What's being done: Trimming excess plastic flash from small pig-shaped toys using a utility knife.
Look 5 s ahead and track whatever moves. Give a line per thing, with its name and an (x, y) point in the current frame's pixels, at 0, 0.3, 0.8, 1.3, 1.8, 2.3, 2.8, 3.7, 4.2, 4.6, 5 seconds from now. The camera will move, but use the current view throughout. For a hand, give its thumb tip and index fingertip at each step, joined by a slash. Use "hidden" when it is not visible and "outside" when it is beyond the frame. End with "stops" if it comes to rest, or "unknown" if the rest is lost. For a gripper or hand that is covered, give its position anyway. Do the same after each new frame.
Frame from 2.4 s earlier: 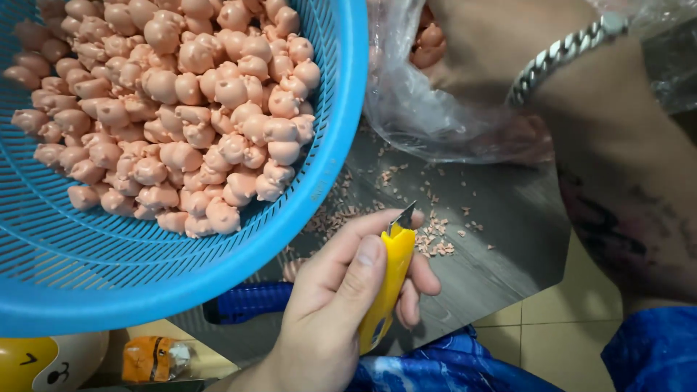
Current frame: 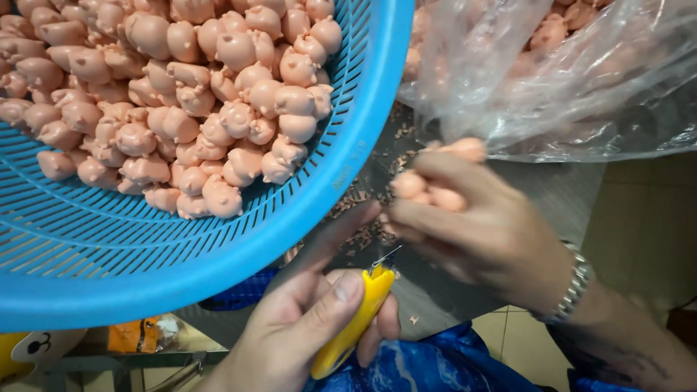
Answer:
yellow utility knife: (354, 316) (346, 316) (361, 312) (423, 250) (396, 238) (387, 254) (324, 318) (367, 333) (371, 301) (389, 307) (381, 294)
handful of pink pig toys: (436, 181) (372, 205) (381, 220) (381, 220) (381, 220) (381, 220) (381, 220) (381, 220) (381, 220) (381, 220) hidden
handful of pink pig toys: hidden hidden hidden hidden hidden (509, 26) (419, 220) (394, 172) (394, 172) (394, 172) hidden
pink pig toy: hidden hidden hidden hidden hidden hidden hidden (470, 169) (435, 222) (441, 243) (456, 242)
left hand: (350, 289)/(369, 207) (339, 281)/(367, 206) (359, 271)/(393, 207) (458, 195)/(457, 98) (410, 180)/(419, 96) (399, 197)/(435, 200) (318, 259)/(362, 318) (343, 320)/(395, 305) (378, 327)/(391, 264) (404, 339)/(402, 251) (410, 320)/(419, 268)
right hand: (398, 232)/(399, 213) (389, 240)/(356, 186) unknown

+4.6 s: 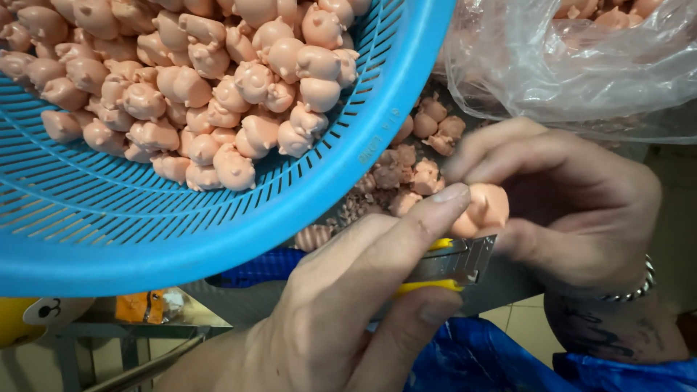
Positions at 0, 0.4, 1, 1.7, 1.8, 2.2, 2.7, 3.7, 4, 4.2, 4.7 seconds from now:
yellow utility knife: (433, 266) (419, 254) (417, 249) (417, 246) (418, 246) (417, 248) (411, 248) (417, 248) (411, 244) (409, 244) (405, 238)
pink pig toy: (481, 209) (496, 210) (495, 214) (503, 198) (500, 199) (494, 204) (490, 207) (491, 194) (488, 197) (487, 198) (482, 198)
left hand: (449, 302)/(454, 204) (449, 284)/(467, 227) (449, 274)/(467, 222) (450, 277)/(467, 219) (452, 276)/(471, 219) (448, 276)/(472, 226) (440, 279)/(471, 223) (447, 280)/(466, 222) (442, 272)/(461, 219) (438, 271)/(462, 216) (436, 266)/(456, 211)
right hand: (492, 243)/(482, 179) (485, 256)/(500, 179) (477, 254)/(499, 191) (497, 262)/(510, 155) (500, 254)/(499, 159) (500, 255)/(480, 164) (489, 255)/(482, 166) (484, 244)/(488, 148) (474, 234)/(494, 153) (475, 231)/(493, 158) (469, 231)/(491, 177)

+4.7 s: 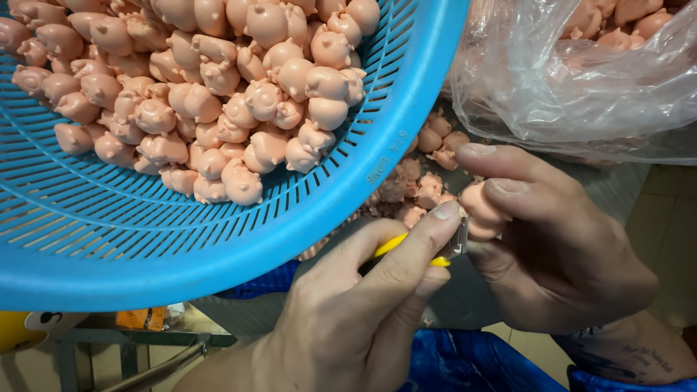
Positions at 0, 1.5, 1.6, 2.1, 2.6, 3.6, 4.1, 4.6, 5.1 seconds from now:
yellow utility knife: (405, 250) (409, 236) (402, 236) (415, 242) (413, 255) (402, 255) (397, 249) (420, 253) (403, 257)
pink pig toy: (481, 211) (368, 19) hidden hidden hidden hidden hidden hidden hidden
pink pig toy: (497, 174) (497, 174) (497, 174) (483, 178) (453, 205) (467, 213) (461, 216) (472, 208) (472, 204)
left hand: (436, 278)/(455, 225) (405, 265)/(406, 197) (401, 263)/(406, 194) (417, 267)/(420, 199) (422, 279)/(434, 209) (428, 282)/(441, 229) (431, 276)/(443, 224) (426, 276)/(437, 217) (436, 280)/(454, 223)
right hand: (469, 243)/(490, 191) (503, 58)/(460, 109) (553, 117)/(519, 108) (505, 208)/(491, 151) (486, 216)/(459, 166) (472, 250)/(466, 185) (463, 246)/(464, 181) (511, 222)/(469, 166) (517, 198)/(477, 143)

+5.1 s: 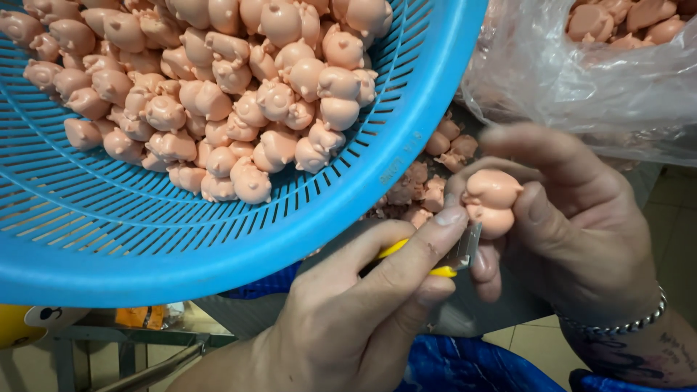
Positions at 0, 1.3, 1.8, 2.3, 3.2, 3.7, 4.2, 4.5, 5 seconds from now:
yellow utility knife: (414, 257) (409, 256) (412, 257) (405, 258) (413, 247) (430, 268) (434, 267) (414, 266) (413, 267)
pink pig toy: hidden hidden hidden hidden (472, 202) (472, 220) (490, 225) (493, 232) (492, 223)
left hand: (447, 281)/(466, 224) (435, 280)/(466, 230) (443, 283)/(462, 240) (437, 280)/(456, 228) (427, 269)/(419, 196) (441, 296)/(440, 225) (436, 297)/(446, 235) (437, 297)/(452, 240) (437, 292)/(449, 238)
right hand: (528, 200)/(487, 144) (501, 239)/(479, 166) (495, 246)/(482, 175) (511, 226)/(466, 160) (485, 242)/(463, 182) (508, 243)/(479, 198) (493, 257)/(491, 194) (490, 263)/(488, 203) (493, 246)/(487, 192)

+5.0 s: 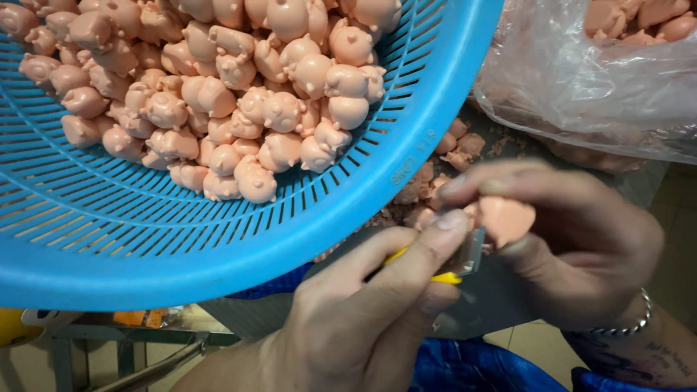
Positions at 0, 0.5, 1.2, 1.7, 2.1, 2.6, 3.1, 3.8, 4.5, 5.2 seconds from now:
yellow utility knife: (423, 264) (422, 260) (416, 258) (417, 260) (415, 256) (415, 258) (414, 259) (414, 259) (423, 241) (418, 256)
pink pig toy: (501, 219) (492, 206) (491, 210) (488, 210) (486, 211) (487, 212) (486, 214) (486, 217) (383, 18) hidden
left hand: (447, 289)/(460, 235) (452, 282)/(464, 230) (449, 281)/(469, 233) (446, 281)/(464, 234) (450, 277)/(463, 229) (445, 282)/(467, 234) (442, 282)/(466, 235) (440, 276)/(461, 228) (422, 261)/(424, 210) (442, 278)/(451, 227)
right hand: (501, 242)/(496, 187) (514, 238)/(492, 162) (522, 234)/(485, 175) (516, 240)/(488, 173) (505, 247)/(490, 175) (505, 249)/(495, 176) (502, 250)/(494, 178) (498, 247)/(490, 175) (533, 185)/(516, 176) (510, 234)/(485, 166)

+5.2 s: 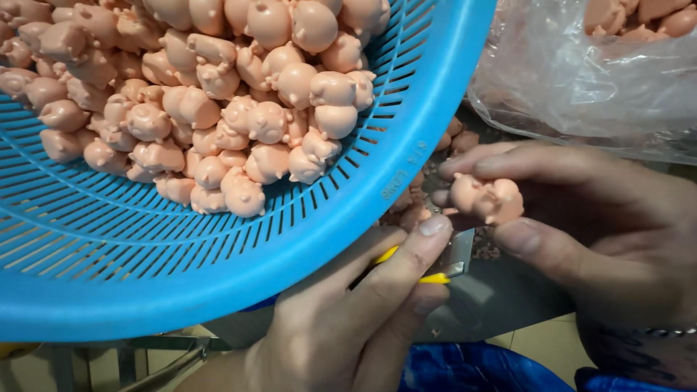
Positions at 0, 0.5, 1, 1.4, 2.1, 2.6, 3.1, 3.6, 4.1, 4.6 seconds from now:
pink pig toy: (487, 199) (478, 217) (479, 225) (473, 229) (479, 214) (477, 216) (474, 219) (476, 222) (471, 219) (483, 209)
left hand: (438, 289)/(445, 236) (442, 285)/(451, 232) (441, 285)/(449, 234) (437, 276)/(450, 229) (432, 273)/(461, 233) (436, 276)/(456, 234) (443, 278)/(454, 232) (440, 285)/(452, 238) (442, 279)/(449, 231) (431, 280)/(443, 230)
right hand: (508, 239)/(481, 169) (497, 262)/(473, 196) (496, 262)/(467, 199) (486, 261)/(463, 201) (507, 231)/(458, 180) (501, 243)/(457, 175) (497, 246)/(460, 175) (502, 253)/(466, 189) (491, 250)/(459, 185) (513, 234)/(472, 167)

